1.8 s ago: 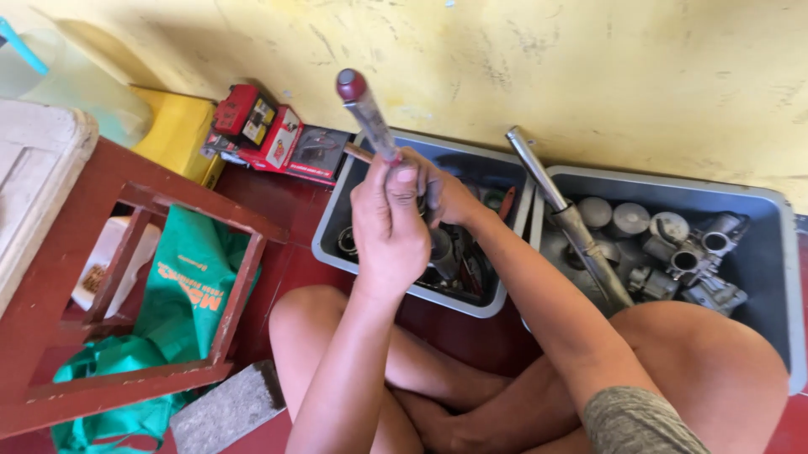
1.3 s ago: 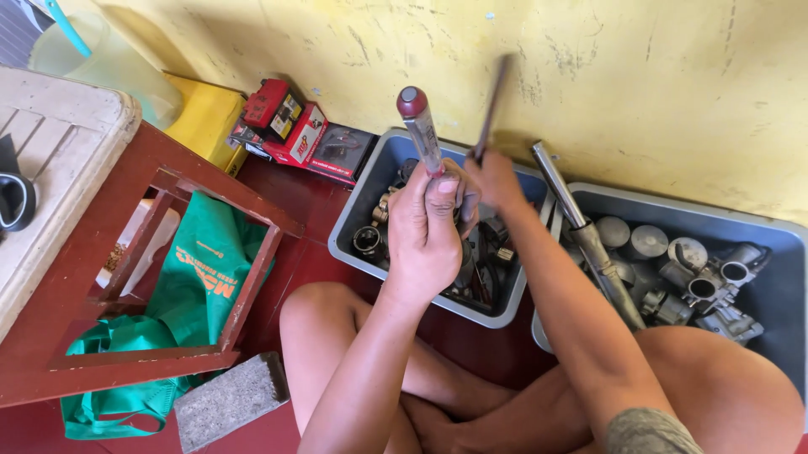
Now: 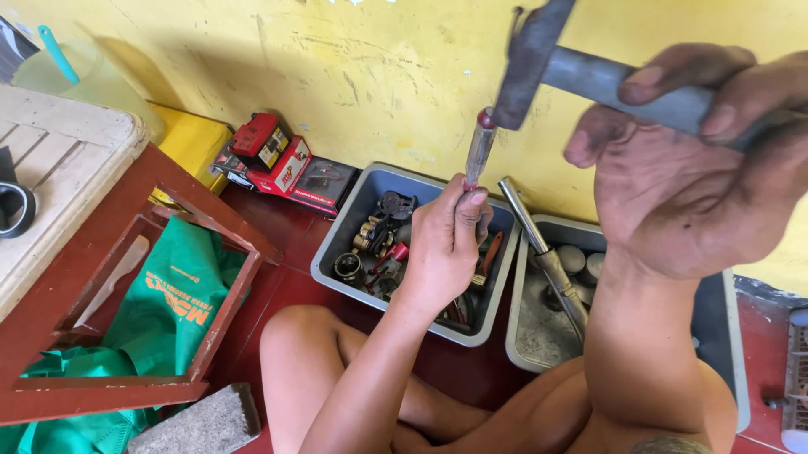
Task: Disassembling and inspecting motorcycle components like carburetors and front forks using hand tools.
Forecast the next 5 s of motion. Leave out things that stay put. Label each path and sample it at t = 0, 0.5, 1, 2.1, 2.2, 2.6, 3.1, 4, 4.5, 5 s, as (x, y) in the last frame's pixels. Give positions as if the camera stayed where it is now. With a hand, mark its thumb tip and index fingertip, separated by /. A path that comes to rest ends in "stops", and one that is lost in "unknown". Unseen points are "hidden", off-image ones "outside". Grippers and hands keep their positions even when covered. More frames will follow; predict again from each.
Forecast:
clear-handled screwdriver with red cap: (478, 153) (493, 151) (496, 151) (505, 161) (502, 159) (511, 164) (509, 161) (511, 159) (492, 166) (460, 164)
hammer with gray metal handle: (656, 98) (670, 120) (682, 127) (671, 125) (668, 128) (679, 127) (682, 129) (714, 119) (729, 107) (484, 199)
silver front fork leg: (480, 233) (490, 230) (494, 223) (502, 231) (500, 232) (504, 235) (501, 234) (502, 233) (498, 235) (473, 235)
left hand: (481, 193)/(488, 206) (493, 192)/(500, 201) (492, 193)/(499, 202) (500, 199)/(507, 207) (501, 199)/(508, 207) (504, 200)/(510, 209) (504, 201)/(509, 212) (504, 203)/(511, 213) (495, 204)/(504, 212) (463, 196)/(477, 230)
right hand: (804, 140)/(735, 121) (774, 179)/(725, 164) (772, 189)/(722, 170) (759, 182)/(706, 168) (777, 180)/(723, 153) (796, 178)/(745, 161) (779, 195)/(729, 180) (788, 207)/(742, 190) outside/(795, 130) (478, 219)/(476, 215)

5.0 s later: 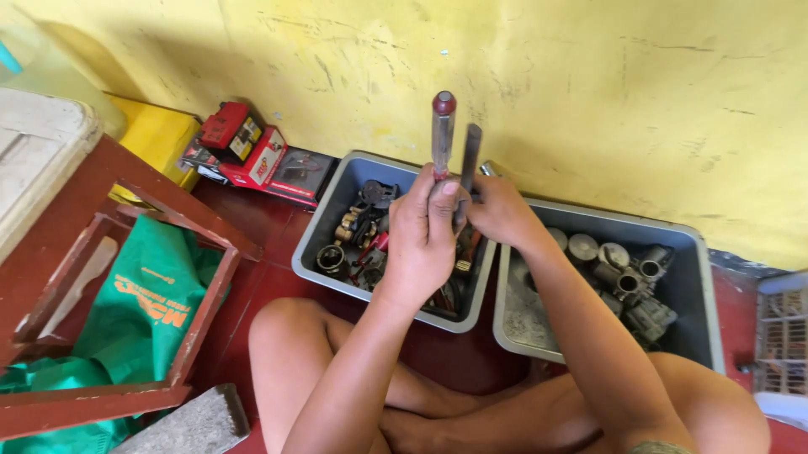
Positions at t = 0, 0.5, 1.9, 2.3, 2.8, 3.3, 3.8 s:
clear-handled screwdriver with red cap: (442, 139) (538, 182) hidden hidden hidden (468, 318) (468, 318)
hammer with gray metal handle: (467, 177) (458, 217) stops
silver front fork leg: (457, 217) (492, 242) (431, 249) (406, 260) (441, 258) (633, 257) (581, 246)
left hand: (445, 175)/(461, 211) (520, 236)/(521, 196) (464, 240)/(459, 260) (416, 226)/(415, 251) (370, 247)/(345, 205) (415, 271)/(405, 255) (417, 283)/(415, 258)
right hand: (461, 198)/(460, 193) (506, 199)/(511, 172) (489, 258)/(486, 215) (399, 298)/(413, 273) (436, 286)/(445, 262) (621, 283)/(643, 272) (587, 267)/(602, 256)

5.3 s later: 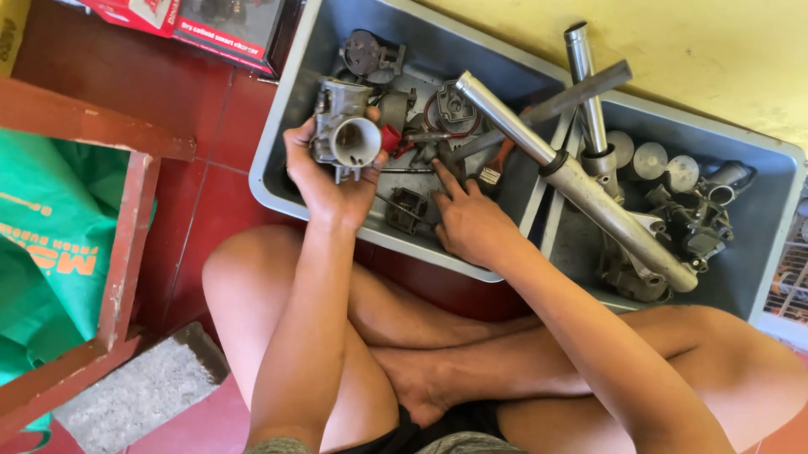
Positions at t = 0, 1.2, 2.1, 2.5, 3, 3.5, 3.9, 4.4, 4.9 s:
silver carburetor body: (345, 126) (357, 133) (262, 124) (263, 133) (261, 143) (259, 147) (253, 151) (249, 152) (272, 149)
small orange-handled paintbrush: (499, 160) (499, 160) (499, 160) (499, 160) (499, 160) (499, 160) (499, 160) (506, 153) (514, 147)
left hand: (301, 114)/(341, 104) (324, 147)/(324, 105) (192, 126)/(234, 87) (181, 128)/(236, 98) (186, 142)/(222, 120) (178, 142)/(213, 133) (166, 145)/(210, 127) (159, 145)/(207, 125) (191, 132)/(240, 118)
right hand: (441, 226)/(436, 192) (442, 206)/(432, 187) (430, 180)/(425, 165) (431, 185)/(426, 168) (437, 186)/(439, 167) (410, 230)/(393, 215) (411, 223)/(413, 209) (454, 178)/(462, 172) (475, 181)/(482, 181)

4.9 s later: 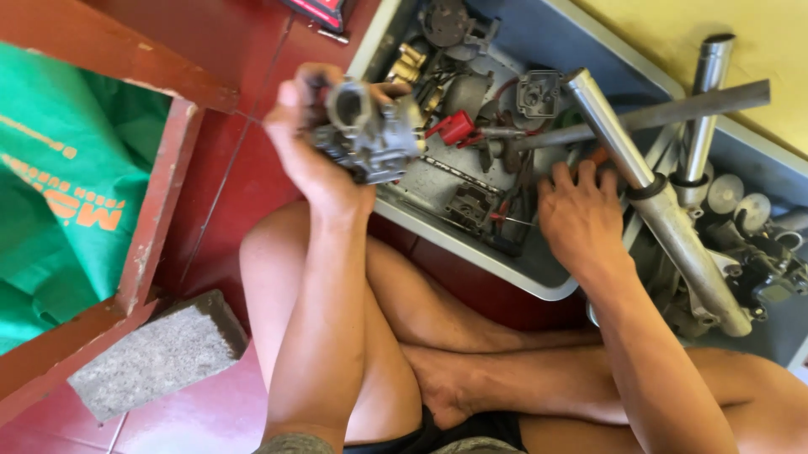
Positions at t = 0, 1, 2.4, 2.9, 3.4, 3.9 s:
silver carburetor body: (370, 130) (506, 137) (504, 155) (506, 160) (515, 169) (513, 172)
small orange-handled paintbrush: (597, 158) (688, 226) (586, 238) (575, 229) (581, 231) (576, 222)
left hand: (282, 95)/(340, 85) (493, 129)/(488, 95) (500, 132)/(482, 120) (507, 134)/(482, 120) (524, 162)/(508, 140) (505, 152)/(498, 134)
right hand: (551, 190)/(557, 191) (685, 240)/(706, 209) (556, 237)/(568, 218) (540, 240)/(534, 234) (615, 242)/(570, 257) (617, 224)/(587, 239)

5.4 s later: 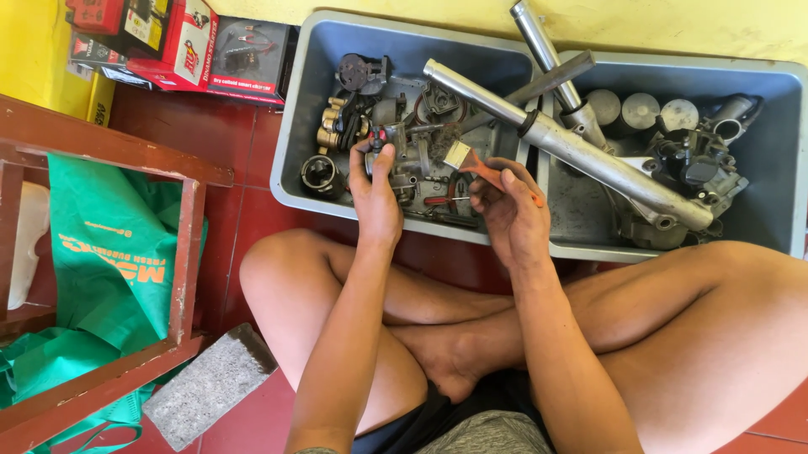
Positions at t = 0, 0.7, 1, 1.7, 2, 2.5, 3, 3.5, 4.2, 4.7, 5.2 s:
silver carburetor body: (395, 154) (405, 156) (420, 160) (413, 159) (387, 142) (387, 142) (391, 147) (347, 129) (305, 108) (338, 101) (363, 103)
small orange-handled paintbrush: (486, 173) (467, 182) (484, 182) (476, 190) (466, 200) (462, 185) (469, 171) (452, 136) stops
needle-nose pliers with dark handles: (456, 190) (456, 190) (456, 190) (456, 190) (456, 190) (456, 190) hidden hidden (401, 146) (329, 131) (269, 83)
left hand: (390, 147)/(380, 147) (378, 147)/(378, 147) (403, 151)/(396, 147) (393, 147)/(389, 145) (351, 141)/(361, 138) (370, 132)/(351, 137) (360, 135)/(360, 141) (308, 116)/(330, 114) (256, 107)/(290, 100) (298, 100)/(309, 91) (333, 108)/(340, 102)
right hand: (507, 173)/(491, 160) (495, 181)/(479, 175) (504, 174)/(487, 172) (500, 176)/(484, 185) (476, 187)/(468, 194) (471, 189)/(462, 182) (465, 186)/(460, 171) (451, 214)/(452, 202) (440, 190)/(476, 176) (428, 195)/(420, 184) (394, 168)/(370, 163)

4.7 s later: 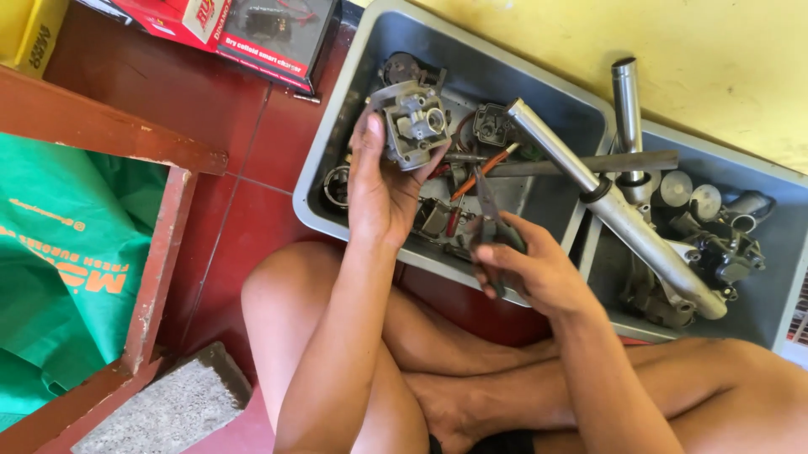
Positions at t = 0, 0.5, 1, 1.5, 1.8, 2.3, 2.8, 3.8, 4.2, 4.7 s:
silver carburetor body: (412, 124) (426, 125) (437, 126) (442, 124) (449, 120) (432, 115) (419, 134) (470, 143) (475, 158) (460, 165)
needle-nose pliers with dark handles: (494, 227) (465, 206) (460, 196) (465, 193) (473, 190) (444, 194) (436, 230) (475, 210) (469, 210) (457, 222)
left hand: (367, 114)/(374, 100) (395, 125)/(394, 113) (400, 121)/(403, 107) (409, 121)/(409, 103) (429, 122)/(417, 97) (429, 99)/(420, 67) (453, 151)/(425, 95) (439, 121)/(469, 100) (442, 136)/(469, 113) (431, 106)/(472, 133)
right hand: (489, 250)/(476, 233) (464, 218)/(429, 201) (463, 220)/(435, 214) (470, 217)/(437, 205) (473, 205)/(452, 220) (437, 204)/(431, 231) (432, 240)/(435, 269) (481, 228)/(454, 228) (474, 222)/(456, 244) (429, 241)/(443, 255)

